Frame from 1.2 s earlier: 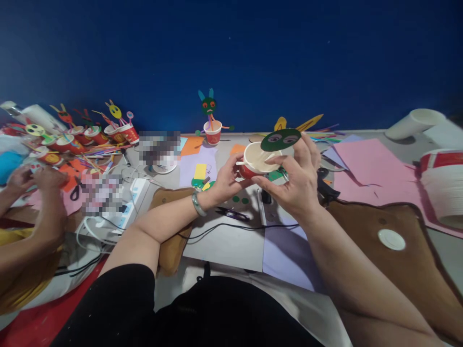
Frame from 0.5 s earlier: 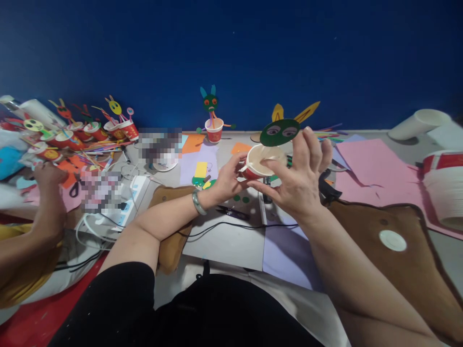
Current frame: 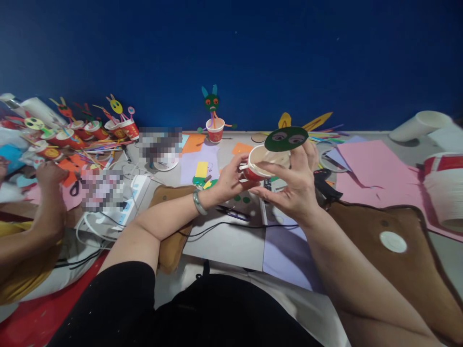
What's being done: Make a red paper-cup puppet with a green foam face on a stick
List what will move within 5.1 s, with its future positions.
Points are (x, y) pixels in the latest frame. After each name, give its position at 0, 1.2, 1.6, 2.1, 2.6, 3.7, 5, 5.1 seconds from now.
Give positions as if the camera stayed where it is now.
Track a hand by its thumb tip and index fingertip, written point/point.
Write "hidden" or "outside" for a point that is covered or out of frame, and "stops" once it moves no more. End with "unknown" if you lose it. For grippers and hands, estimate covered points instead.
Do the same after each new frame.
red paper-cup puppet with green face and yellow ears: (265, 164) (261, 160) (255, 157) (249, 157) (254, 162) (247, 165) stops
left hand: (262, 186)/(254, 158) (262, 182)/(252, 160) (258, 180)/(253, 156) (253, 177)/(244, 157) (253, 183)/(251, 162) (248, 181)/(246, 165) (242, 180)/(238, 163) (240, 181)/(239, 164)
right hand: (246, 184)/(252, 164) (258, 180)/(261, 164) (267, 164)/(301, 129) (261, 167)/(284, 136) (267, 156)/(275, 144) (262, 187)/(260, 187) (254, 174)/(255, 154) (252, 170)/(250, 164)

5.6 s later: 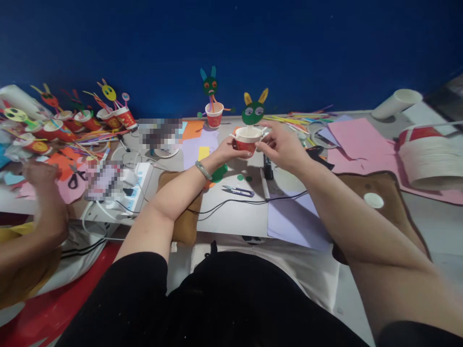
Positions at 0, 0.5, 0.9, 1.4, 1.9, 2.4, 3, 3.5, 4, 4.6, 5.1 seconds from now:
red paper-cup puppet with green face and yellow ears: (247, 141) (239, 127) (239, 129) (240, 132) (234, 127) (237, 129) (239, 125) (243, 131) (251, 137) (255, 150) (256, 150)
dark thread snips: (239, 191) (239, 191) (239, 191) (239, 191) (239, 191) (236, 187) (239, 185) (264, 173) (314, 144) (301, 120) (314, 120)
left hand: (255, 155)/(250, 144) (244, 130)/(241, 132) (245, 130)/(242, 132) (247, 133)/(243, 132) (245, 128)/(234, 122) (244, 127)/(237, 129) (243, 115)/(237, 125) (254, 137)/(242, 125) (257, 153)/(245, 126) (263, 163)/(257, 138) (261, 159)/(252, 141)
right hand: (256, 145)/(254, 130) (306, 162)/(302, 161) (302, 164)/(300, 168) (290, 143)/(288, 144) (304, 139)/(300, 139) (245, 187)/(239, 185) (247, 188)/(243, 189) (262, 176)/(259, 179) (270, 139)/(302, 154) (251, 129)/(286, 129) (269, 125)/(296, 134)

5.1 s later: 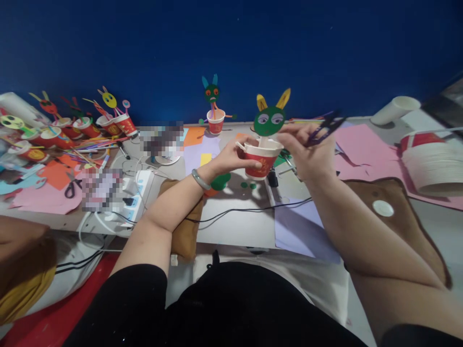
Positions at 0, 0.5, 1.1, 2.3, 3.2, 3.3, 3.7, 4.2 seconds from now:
red paper-cup puppet with green face and yellow ears: (260, 158) (251, 142) (255, 143) (246, 143) (250, 154) stops
dark thread snips: (325, 130) (281, 176) (274, 164) (265, 193) (248, 208) stops
left hand: (267, 167)/(255, 148) (249, 136)/(247, 139) (252, 131)/(250, 137) (253, 139)/(241, 141) (248, 165)/(245, 149) (250, 166)/(247, 145) (242, 169)/(247, 141) (232, 167)/(244, 148)
right hand: (275, 133)/(302, 142) (269, 186)/(282, 180) (266, 169)/(284, 164) (256, 194)/(276, 189) (246, 208)/(256, 206) stops

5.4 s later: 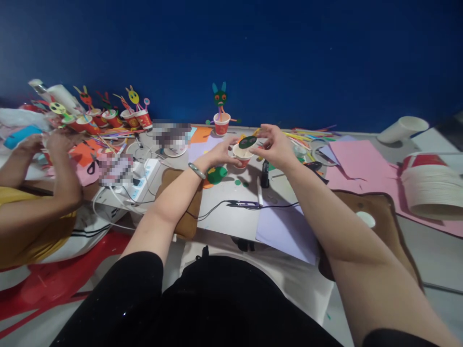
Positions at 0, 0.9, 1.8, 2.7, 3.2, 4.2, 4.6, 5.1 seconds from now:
left hand: (241, 167)/(244, 140) (244, 161)/(247, 147) (243, 155)/(244, 139) (256, 132)/(234, 142) (255, 134)/(240, 143) (263, 160)/(248, 165) (278, 192)/(261, 191) unknown
right hand: (246, 150)/(255, 126) (248, 138)/(256, 138) (249, 158)/(250, 155) (244, 160)/(244, 162) (243, 160)/(245, 158) (245, 184)/(245, 183) unknown

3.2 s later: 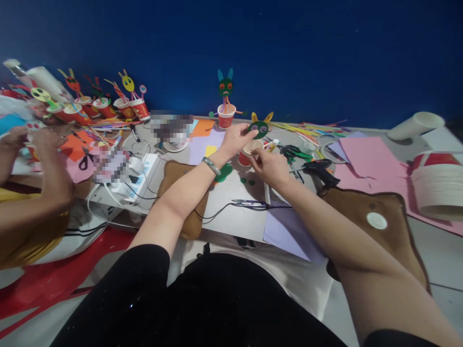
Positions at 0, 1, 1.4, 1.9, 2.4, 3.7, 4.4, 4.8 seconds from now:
black hot glue gun: (320, 172) (320, 172) (320, 172) (320, 172) (320, 172) (320, 172) (352, 160) (352, 185)
small green foam circle: (252, 182) hidden hidden hidden hidden (278, 183) (277, 172) (285, 173)
left hand: (263, 128)/(247, 138) (282, 161)/(259, 164) (292, 195)/(271, 192) unknown
right hand: (249, 157)/(250, 154) (250, 181)/(250, 181) unknown

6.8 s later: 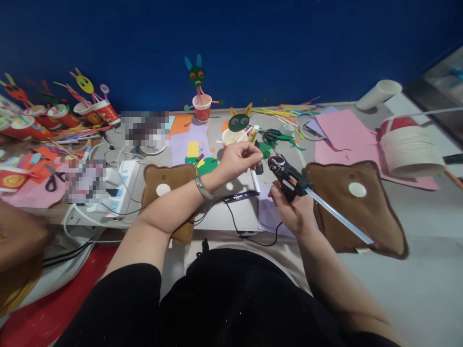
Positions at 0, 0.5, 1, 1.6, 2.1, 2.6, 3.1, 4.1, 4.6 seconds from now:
black hot glue gun: (288, 176) (287, 176) (286, 175) (284, 177) (293, 156) (297, 164) (297, 164) (297, 164) hidden
small green foam circle: (265, 154) (265, 155) (265, 155) (264, 153) (263, 149) (269, 161) (267, 150) (269, 135) (243, 145)
left hand: (262, 155)/(257, 157) (263, 156)/(256, 158) (262, 156)/(255, 157) (263, 155)/(255, 156) (262, 146)/(254, 149) (277, 164)/(260, 166) (275, 157)/(262, 164) (205, 88)/(206, 108) (215, 154)/(209, 142)
right hand: (268, 185)/(272, 193) (268, 184)/(274, 195) (268, 183)/(271, 193) (269, 183)/(271, 187) (287, 168)/(296, 157) (265, 158)/(267, 158) (262, 152)/(273, 155) (267, 138)/(274, 138) (241, 149)/(251, 149)

